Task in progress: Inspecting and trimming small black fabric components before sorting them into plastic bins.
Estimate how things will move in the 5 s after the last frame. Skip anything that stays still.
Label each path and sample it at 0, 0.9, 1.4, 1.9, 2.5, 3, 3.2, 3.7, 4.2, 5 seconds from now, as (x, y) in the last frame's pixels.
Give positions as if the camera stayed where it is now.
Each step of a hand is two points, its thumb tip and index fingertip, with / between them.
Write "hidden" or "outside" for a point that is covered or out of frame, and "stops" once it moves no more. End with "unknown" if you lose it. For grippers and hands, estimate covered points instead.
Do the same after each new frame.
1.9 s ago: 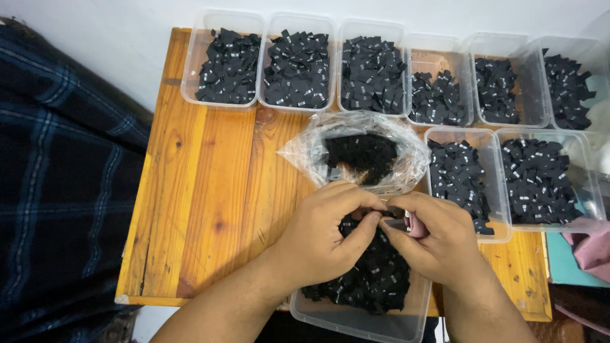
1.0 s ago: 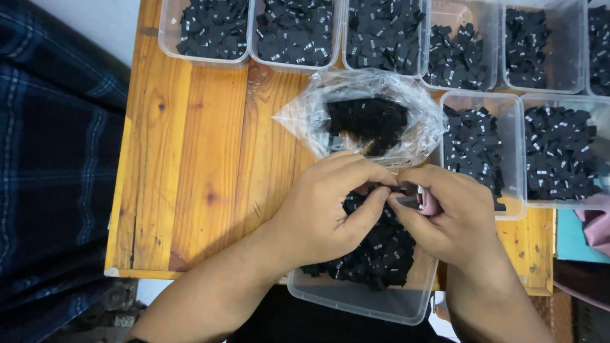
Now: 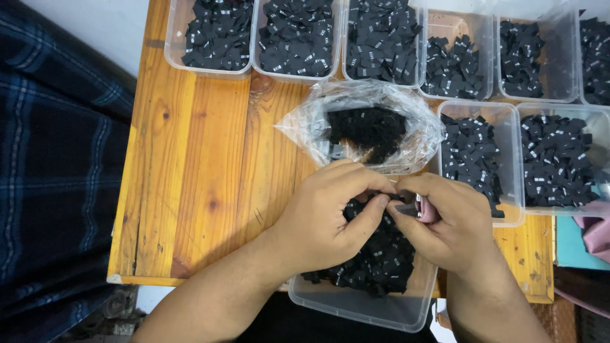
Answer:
pink-handled thread snips: (423, 208) (423, 208) (429, 211) (438, 213) (444, 209) (452, 208) (455, 206) (464, 206) (466, 206) (449, 217)
small black fabric label: (392, 196) (393, 196) (396, 198) (401, 199) (403, 198) (404, 198) (405, 198) (403, 199) (402, 200) (405, 207)
left hand: (385, 196)/(394, 197) (384, 198)/(395, 196) (390, 200)/(399, 201) (396, 204)/(397, 203) (396, 204)/(394, 206) (398, 204)/(392, 209) (398, 205)/(392, 209) (397, 204)/(392, 208) (395, 205)/(390, 209) (401, 215)/(398, 212)
right hand: (390, 203)/(394, 192) (389, 205)/(394, 191) (394, 202)/(404, 204) (403, 202)/(413, 201) (411, 197)/(417, 197) (420, 193)/(423, 194) (423, 190)/(428, 191) (431, 191)/(433, 192) (433, 189)/(435, 191) (414, 202)/(419, 199)

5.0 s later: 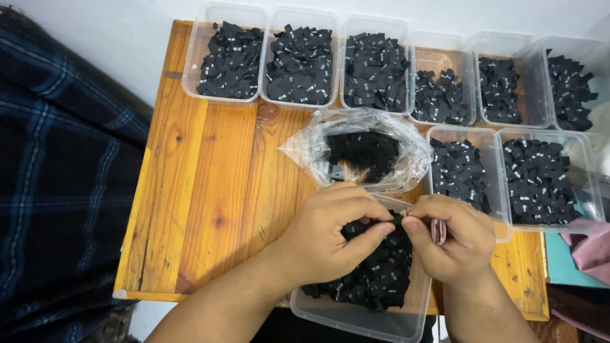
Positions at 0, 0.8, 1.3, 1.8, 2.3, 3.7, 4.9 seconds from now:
pink-handled thread snips: (438, 231) (437, 236) (434, 228) (421, 230) (419, 232) (414, 230) (406, 227)
right hand: (406, 217)/(411, 214) (402, 224)/(408, 220) (404, 218)/(405, 208) (385, 224)/(394, 216) (390, 223)/(395, 219) (387, 224)/(392, 217) (380, 226)/(385, 211)

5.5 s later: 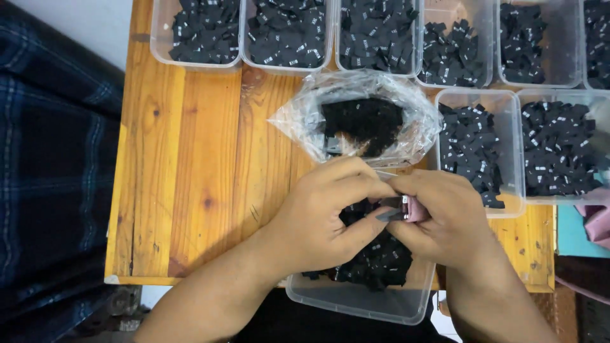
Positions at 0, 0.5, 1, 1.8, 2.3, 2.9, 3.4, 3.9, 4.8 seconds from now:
pink-handled thread snips: (409, 208) (418, 211) (438, 216) (448, 222) (446, 214) (463, 213) (462, 209) (466, 198) (453, 201)
small black fabric label: (391, 202) (398, 203) (397, 199) (399, 202) (399, 203) (403, 200) (399, 199) (399, 188) (402, 191)
left hand: (391, 207)/(399, 200) (391, 203)/(398, 198) (396, 205)/(395, 200) (398, 210)/(398, 204) (396, 208)/(395, 203) (396, 208)/(393, 205) (392, 205)/(386, 211) (382, 196)/(379, 199) (398, 213)/(402, 167)
right hand: (385, 206)/(386, 195) (386, 208)/(393, 200) (401, 204)/(406, 195) (401, 206)/(407, 197) (403, 212)/(414, 177) (417, 200)/(422, 190) (422, 199)/(422, 187) (429, 186)/(425, 178) (415, 187)/(416, 188)

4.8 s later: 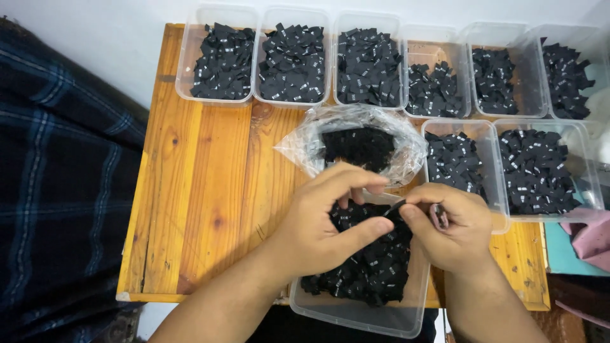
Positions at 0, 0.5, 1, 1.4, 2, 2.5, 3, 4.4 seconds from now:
pink-handled thread snips: (439, 216) (429, 195) (405, 186) (399, 190) (397, 193) (397, 194) (396, 197) (409, 194)
small black fabric label: (394, 209) (372, 179) (382, 175) (376, 177) (379, 183) (379, 183) (376, 186) (370, 179)
left hand: (387, 222)/(389, 184) (366, 184)/(371, 175) (378, 181)/(383, 176) (373, 183)/(378, 178) (376, 188)/(379, 184) (377, 189)/(380, 186) (376, 192)/(377, 190) (369, 184)/(372, 173)
right hand: (405, 204)/(406, 205) (434, 198)/(401, 184) (404, 195)/(386, 187) (398, 198)/(379, 186) (396, 201)/(380, 193) (396, 201)/(383, 196) (394, 202)/(389, 207) (400, 203)/(394, 182)

